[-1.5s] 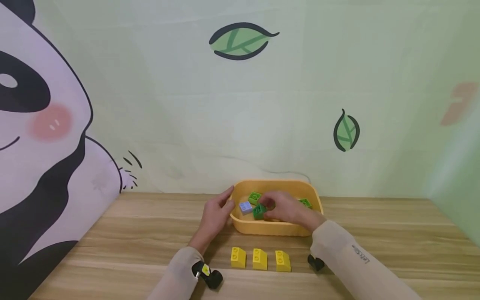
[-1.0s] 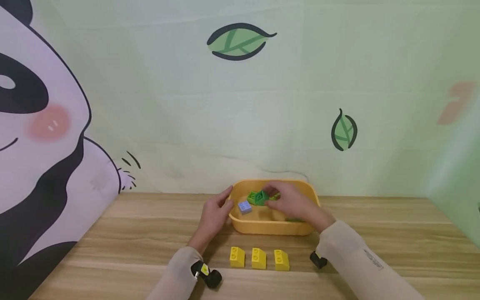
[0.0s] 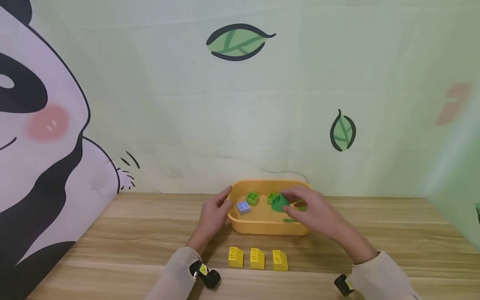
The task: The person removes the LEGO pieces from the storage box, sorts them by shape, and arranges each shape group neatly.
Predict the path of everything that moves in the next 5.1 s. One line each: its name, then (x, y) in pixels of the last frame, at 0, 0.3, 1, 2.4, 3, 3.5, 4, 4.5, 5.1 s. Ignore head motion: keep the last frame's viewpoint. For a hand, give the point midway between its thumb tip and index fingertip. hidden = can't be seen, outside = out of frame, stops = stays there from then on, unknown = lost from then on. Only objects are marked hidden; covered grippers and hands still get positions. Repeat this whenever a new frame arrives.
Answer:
dark green sloped brick: (280, 203) (285, 209) (293, 220) (305, 254) (305, 259) (301, 260) stops
right hand: (276, 198) (281, 203) (286, 214) (295, 246) (295, 252) (288, 253) (287, 254) (287, 252) (291, 239)

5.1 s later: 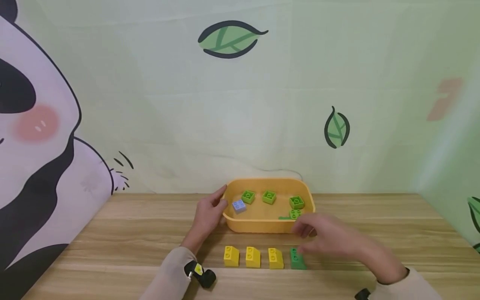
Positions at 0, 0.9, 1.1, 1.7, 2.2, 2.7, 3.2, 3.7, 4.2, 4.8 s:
lime green square brick: (295, 214) (295, 214) (295, 214) (295, 214) (294, 214) (293, 213) (291, 208) (294, 202) (301, 215) (309, 230)
right hand: (286, 237) (282, 206) (282, 205) (282, 209) (283, 210) (283, 210) (280, 203) (283, 198) (290, 210) (296, 224)

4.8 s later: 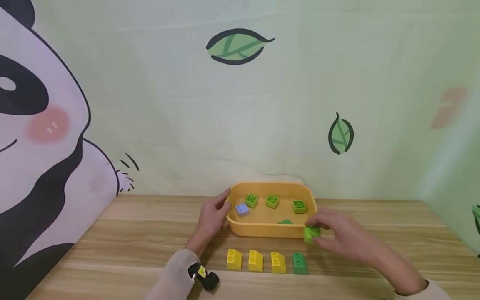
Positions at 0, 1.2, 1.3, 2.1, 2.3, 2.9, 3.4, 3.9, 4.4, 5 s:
lime green square brick: (312, 234) (319, 258) (318, 259) (283, 268) (266, 271) (238, 281) (230, 284) stops
right hand: (299, 228) (304, 250) (304, 251) (272, 261) (256, 264) (230, 274) (223, 277) (224, 278) (225, 277) (234, 252)

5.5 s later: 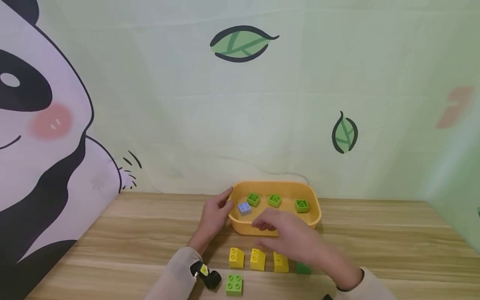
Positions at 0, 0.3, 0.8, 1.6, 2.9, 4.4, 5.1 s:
dark green sloped brick: (303, 268) (303, 268) (303, 268) (303, 268) (298, 261) stops
light blue square brick: (245, 208) (245, 208) (245, 208) (245, 208) (246, 212) (253, 207) (258, 233)
right hand: (250, 229) (256, 216) (254, 208) (252, 213) (243, 207) (250, 205) (256, 228)

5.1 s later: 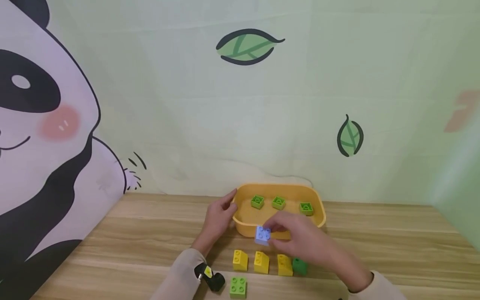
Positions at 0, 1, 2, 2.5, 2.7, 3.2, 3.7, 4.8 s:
light blue square brick: (263, 236) (261, 279) (259, 288) stops
right hand: (260, 230) (257, 272) (254, 280) (268, 255) (278, 247) (288, 253) (293, 256) (291, 219)

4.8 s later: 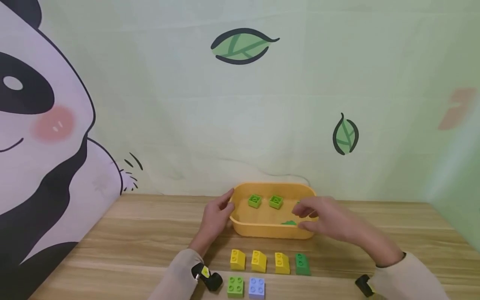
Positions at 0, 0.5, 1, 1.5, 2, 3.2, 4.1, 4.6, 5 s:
dark green sloped brick: (289, 223) (289, 223) (289, 223) (289, 222) (288, 220) (288, 215) (298, 216) (306, 230) (311, 237)
right hand: (288, 217) (287, 212) (284, 217) (282, 218) (282, 217) (277, 210) (289, 213) (297, 225) (301, 231)

